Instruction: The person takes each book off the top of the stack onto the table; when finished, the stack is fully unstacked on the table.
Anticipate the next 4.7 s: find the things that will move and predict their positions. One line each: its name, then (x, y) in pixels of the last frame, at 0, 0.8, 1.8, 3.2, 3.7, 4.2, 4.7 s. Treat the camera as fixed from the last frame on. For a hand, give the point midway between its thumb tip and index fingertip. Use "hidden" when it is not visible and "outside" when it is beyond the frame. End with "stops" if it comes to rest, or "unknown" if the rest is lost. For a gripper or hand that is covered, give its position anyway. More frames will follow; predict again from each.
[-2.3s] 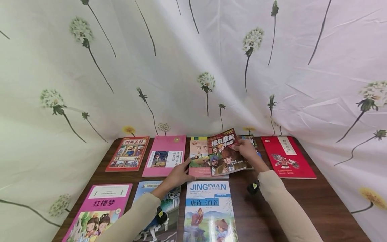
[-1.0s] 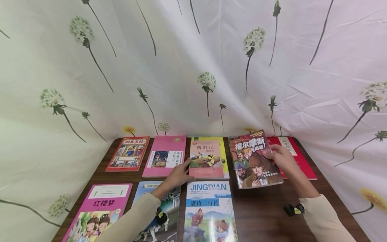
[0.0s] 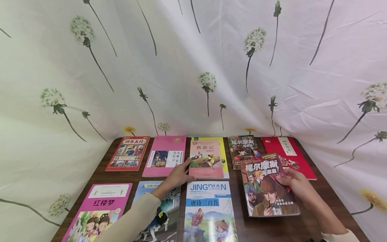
dark red Sherlock Holmes book: (269, 186) (267, 211) (262, 213) stops
right hand: (270, 172) (268, 199) (265, 206) (239, 169) (218, 158) (212, 158) (214, 162)

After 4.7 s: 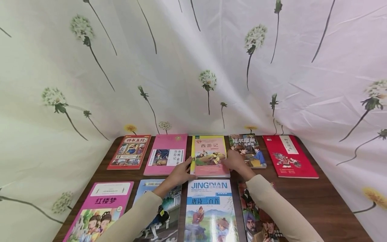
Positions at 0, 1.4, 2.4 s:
peach Journey to the West book: (212, 157) (229, 151) (261, 153)
right hand: (215, 160) (231, 150) (266, 151)

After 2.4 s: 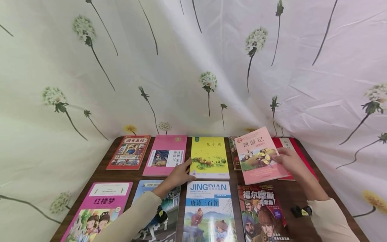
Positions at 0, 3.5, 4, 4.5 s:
peach Journey to the West book: (261, 155) hidden hidden (310, 211)

